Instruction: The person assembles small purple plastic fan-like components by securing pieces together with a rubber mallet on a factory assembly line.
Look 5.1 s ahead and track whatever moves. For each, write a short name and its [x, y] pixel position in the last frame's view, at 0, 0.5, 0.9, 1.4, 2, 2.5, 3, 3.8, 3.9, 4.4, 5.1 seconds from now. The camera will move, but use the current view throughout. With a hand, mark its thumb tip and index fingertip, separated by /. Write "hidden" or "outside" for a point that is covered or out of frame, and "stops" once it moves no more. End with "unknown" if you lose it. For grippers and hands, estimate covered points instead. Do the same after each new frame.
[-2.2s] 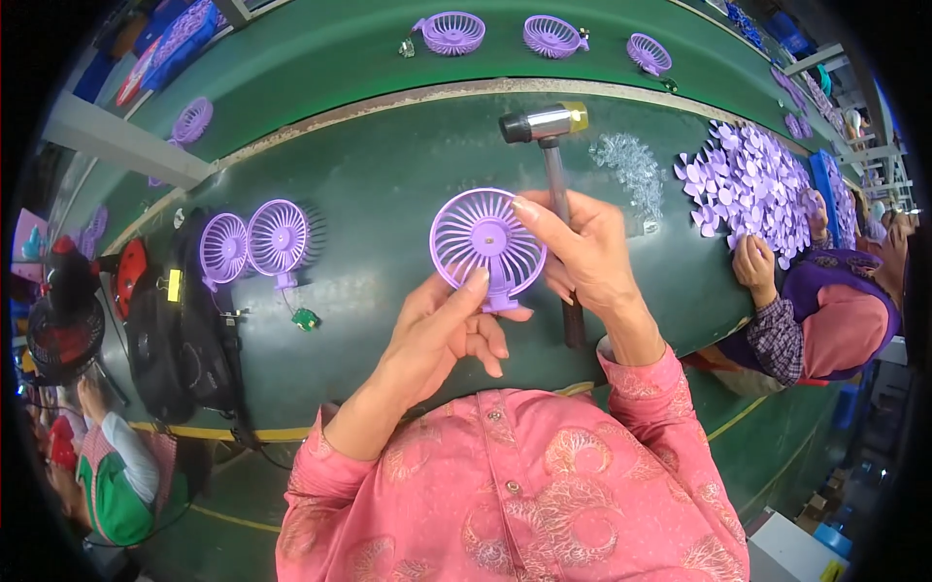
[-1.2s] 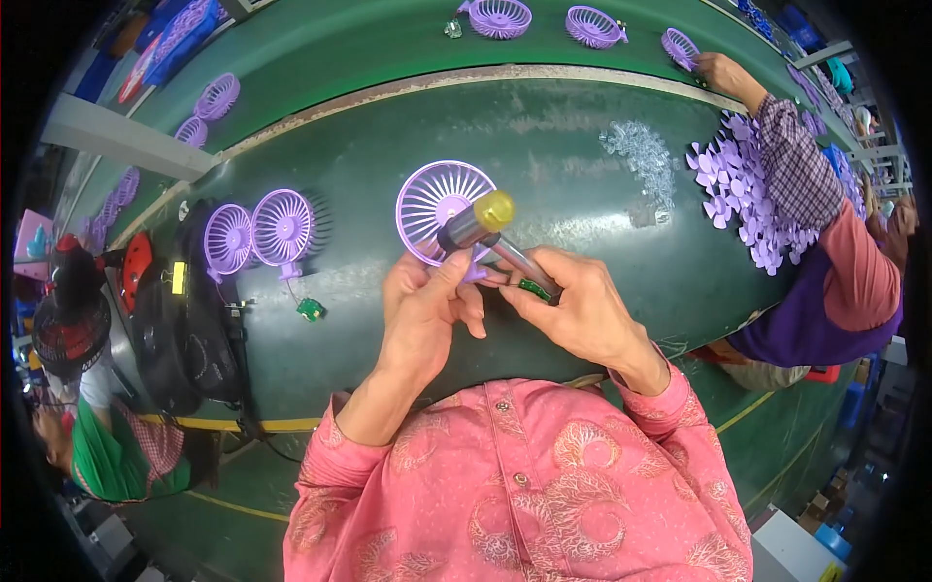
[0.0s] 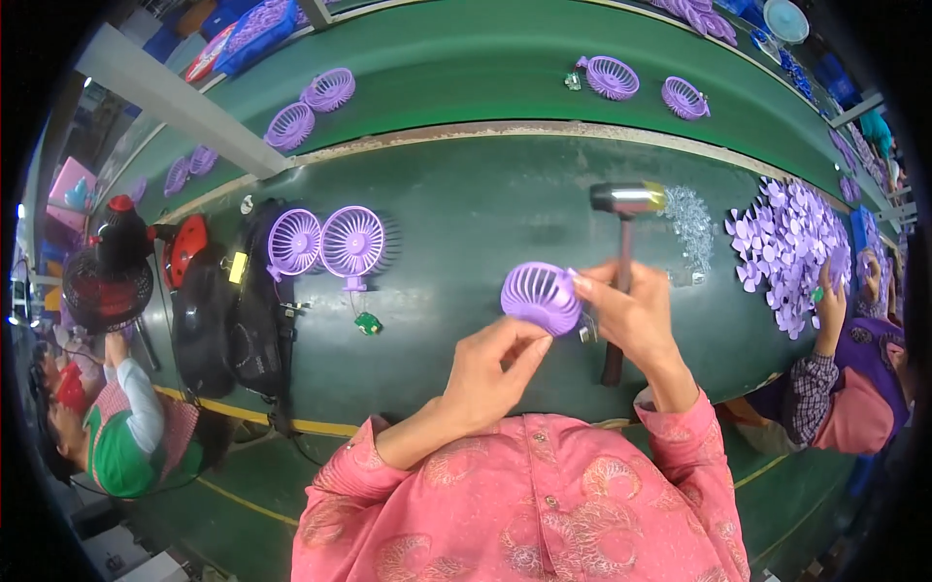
black and yellow mallet: [625, 250] [617, 248] [646, 238] [652, 180] [633, 244] [610, 261] [617, 267] [699, 239] [692, 247] [676, 257] [644, 230]
purple fan housing: [542, 297] [539, 285] [537, 291] [532, 292] [539, 305] [550, 315] [543, 308] [592, 97] [726, 111] stops
purple fan housing: [329, 90] [329, 90] [329, 90] [329, 90] [329, 90] [329, 90] [329, 90] [329, 90] [329, 90] [533, 41] [602, 239]
left hand: [545, 352]/[540, 331] [544, 326]/[552, 300] [535, 335]/[545, 308] [533, 327]/[529, 288] [544, 342]/[535, 273] [555, 353]/[556, 284] [553, 343]/[547, 273] [582, 122]/[561, 84] [532, 94]/[521, 73] [557, 85]/[539, 84] [511, 265]/[507, 236]
right hand: [574, 278]/[574, 284] [615, 280]/[617, 261] [644, 259]/[643, 268] [653, 196]/[663, 194] [610, 268]/[603, 275] [589, 272]/[576, 291] [579, 292]/[572, 284] [666, 234]/[653, 231] [658, 249]/[644, 246] [642, 266]/[628, 260] [621, 247]/[606, 261]

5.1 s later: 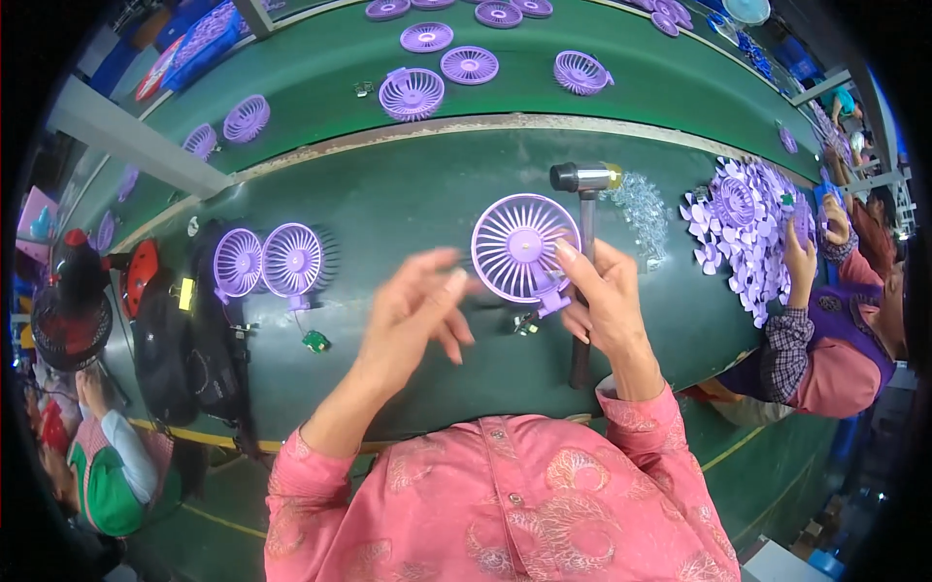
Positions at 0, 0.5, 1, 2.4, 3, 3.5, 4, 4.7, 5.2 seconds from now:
black and yellow mallet: [587, 226] [545, 236] [526, 262] [501, 354] [478, 387] [534, 289] [509, 307] [478, 326] [612, 232]
purple fan housing: [526, 247] [478, 247] [462, 224] [474, 253] [513, 283] [469, 246] [478, 243] [501, 250] [522, 263]
left hand: [446, 274]/[444, 243] [475, 267]/[508, 276] [462, 270]/[488, 272] [474, 319]/[426, 254] [472, 328]/[412, 252] [455, 295]/[444, 255] [457, 297]/[431, 245] [481, 295]/[462, 265] [415, 150]/[416, 121]
right hand: [562, 246]/[549, 260] [518, 255]/[508, 255] [495, 283]/[496, 285] [510, 337]/[504, 310] [505, 364]/[487, 320] [494, 326]/[497, 293] [511, 340]/[517, 317] [511, 332]/[498, 296] [558, 258]/[560, 266]

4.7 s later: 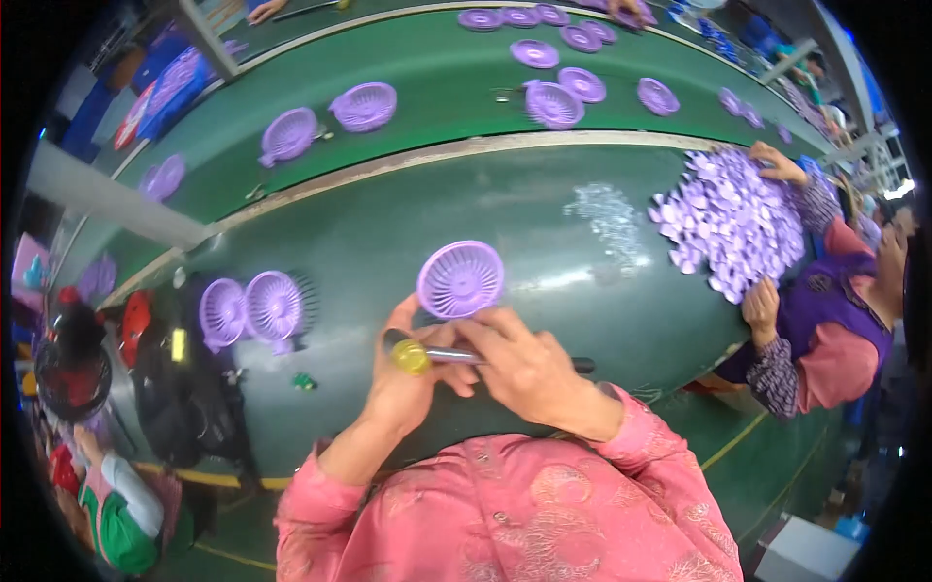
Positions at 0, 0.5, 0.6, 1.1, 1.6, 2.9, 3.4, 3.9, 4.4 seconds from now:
black and yellow mallet: [449, 355] [570, 247] [553, 240] [484, 260] [542, 267] [579, 209] [579, 196] [542, 242] [567, 234]
purple fan housing: [460, 279] [480, 294] [474, 300] [444, 324] [432, 307] [418, 320] [426, 317] [437, 339] [437, 339]
purple fan housing: [288, 134] [288, 134] [305, 122] [330, 241] [342, 288] stops
left hand: [448, 325]/[430, 296] [372, 189]/[370, 160] [329, 161]/[330, 130] [340, 274]/[336, 259] [440, 361]/[452, 328] [486, 291]/[482, 272] [491, 284]/[488, 268] [507, 263]/[503, 271] [489, 263]/[481, 255]
right hand: [482, 357]/[464, 324] [518, 280]/[523, 287] [517, 276]/[514, 283] [479, 290]/[497, 300] [546, 296]/[542, 269] [569, 223]/[572, 225] [568, 211]/[574, 216] [525, 264]/[523, 261] [542, 253]/[541, 253]

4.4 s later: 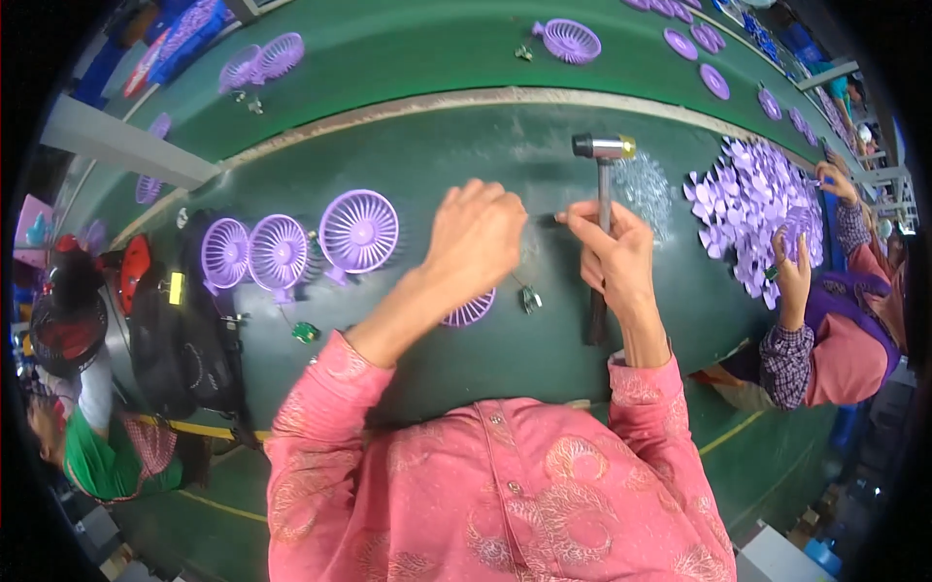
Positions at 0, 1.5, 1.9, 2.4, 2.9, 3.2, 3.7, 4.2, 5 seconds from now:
black and yellow mallet: [604, 199] [565, 236] [557, 237] [538, 260] [544, 264] [606, 213] [657, 210] [578, 189] [503, 209]
purple fan housing: [465, 298] [476, 303] [479, 303] [466, 309] [467, 287] [512, 254] [517, 43] stops
purple fan housing: [280, 54] [280, 54] [280, 54] [280, 54] [280, 54] [280, 54] [280, 54] [429, 115] [453, 273]
left hand: [520, 219]/[511, 210] [485, 335]/[469, 257] [488, 335]/[473, 254] [486, 336]/[460, 256] [486, 316]/[449, 238] [513, 251]/[506, 225] [415, 69]/[398, 52] [443, 200]/[446, 186] [455, 290]/[473, 289]
right hand: [577, 216]/[575, 215] [534, 255]/[518, 263] [531, 256]/[516, 268] [513, 285]/[516, 279] [519, 288]/[521, 285] [570, 232]/[568, 217] [616, 214]/[617, 199] [555, 202]/[549, 209] [521, 236]/[541, 242]

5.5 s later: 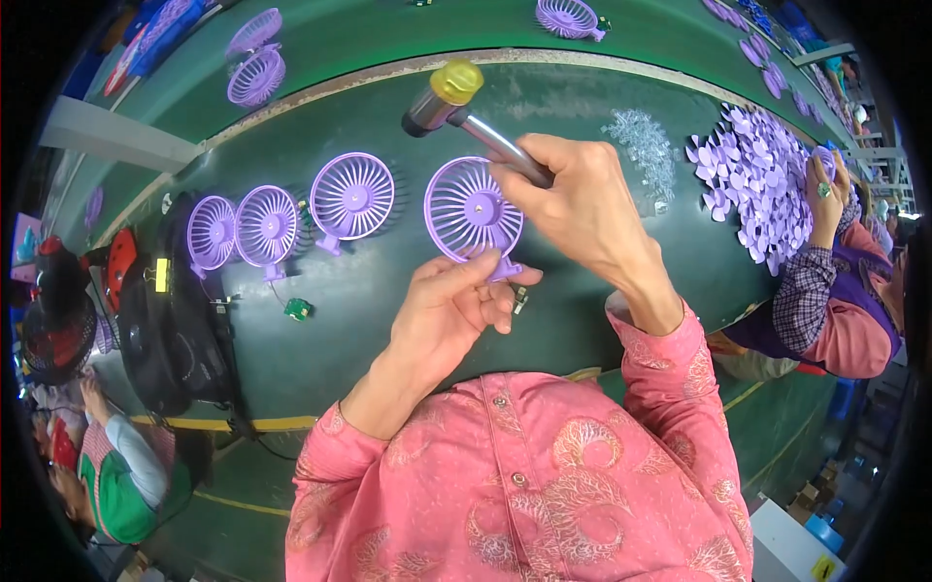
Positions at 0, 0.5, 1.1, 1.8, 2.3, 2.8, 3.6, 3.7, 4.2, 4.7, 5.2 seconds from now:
black and yellow mallet: [492, 141] [519, 158] [519, 148] [506, 229] [494, 250] [511, 235] [486, 276] [511, 253] [510, 206] [526, 212] [501, 244]
purple fan housing: [473, 210] [438, 215] [435, 210] [414, 185] [452, 183] [459, 169] [541, 124] [558, 97] [500, 246] [475, 278] [434, 269]
purple fan housing: [256, 77] [256, 77] [256, 77] [256, 77] [256, 77] [256, 77] [256, 77] [256, 77] [408, 39] [335, 114] [335, 114]
left hand: [482, 247]/[506, 262] [477, 248]/[501, 251] [474, 238]/[500, 232] [448, 227]/[465, 219] [456, 239]/[457, 220] [458, 240]/[467, 230] [487, 195]/[494, 239] [472, 157]/[477, 214] [410, 80]/[410, 60] [496, 341]/[485, 293] [474, 322]/[467, 291]
right hand: [507, 172]/[524, 178] [504, 186]/[516, 181] [492, 181]/[497, 175] [489, 277]/[489, 255] [525, 272]/[528, 257] [504, 275]/[510, 247] [524, 269]/[506, 230] [541, 243]/[532, 210] [499, 238]/[505, 245] [534, 245]/[537, 223] [524, 268]/[520, 241]

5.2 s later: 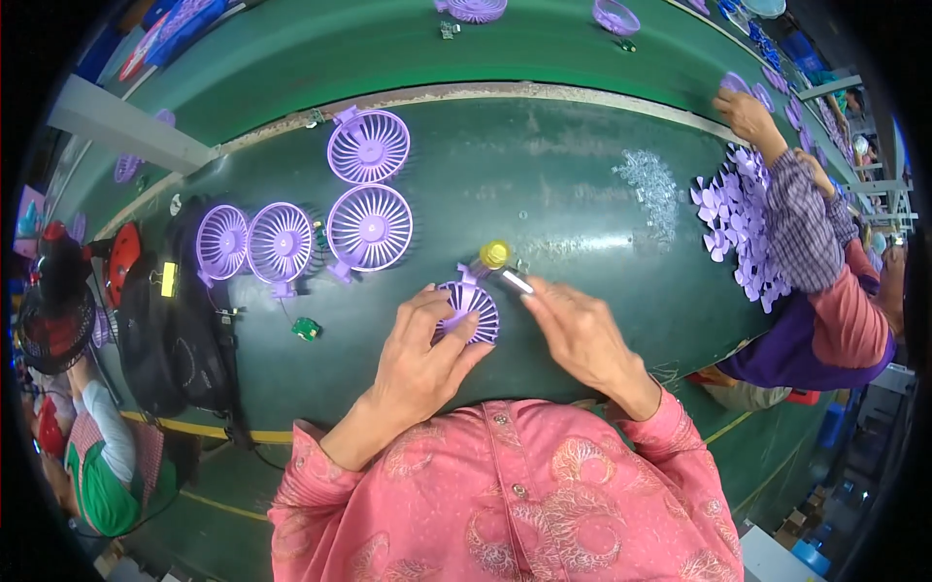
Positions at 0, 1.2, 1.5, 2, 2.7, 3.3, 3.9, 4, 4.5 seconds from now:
black and yellow mallet: [511, 278] [542, 254] [532, 274] [537, 256] [531, 270] [534, 272] [593, 236] [603, 234] [559, 248]
purple fan housing: [465, 314] [483, 314] [476, 300] [482, 304] [478, 296] [483, 301] [499, 223] [481, 125] [464, 14]
left hand: [479, 349]/[475, 321] [472, 358]/[479, 278] [494, 346]/[480, 305] [477, 327]/[477, 308] [476, 309]/[473, 296] [476, 316]/[478, 301] [485, 185]/[472, 183] [447, 88]/[439, 95] [333, 184]/[351, 173]
right hand: [531, 303]/[529, 276] [527, 304]/[513, 305] [510, 318]/[499, 313] [505, 285]/[495, 294] [496, 308]/[488, 291] [508, 312]/[488, 298] [560, 267]/[545, 245] [571, 265]/[557, 245] [537, 273]/[520, 260]

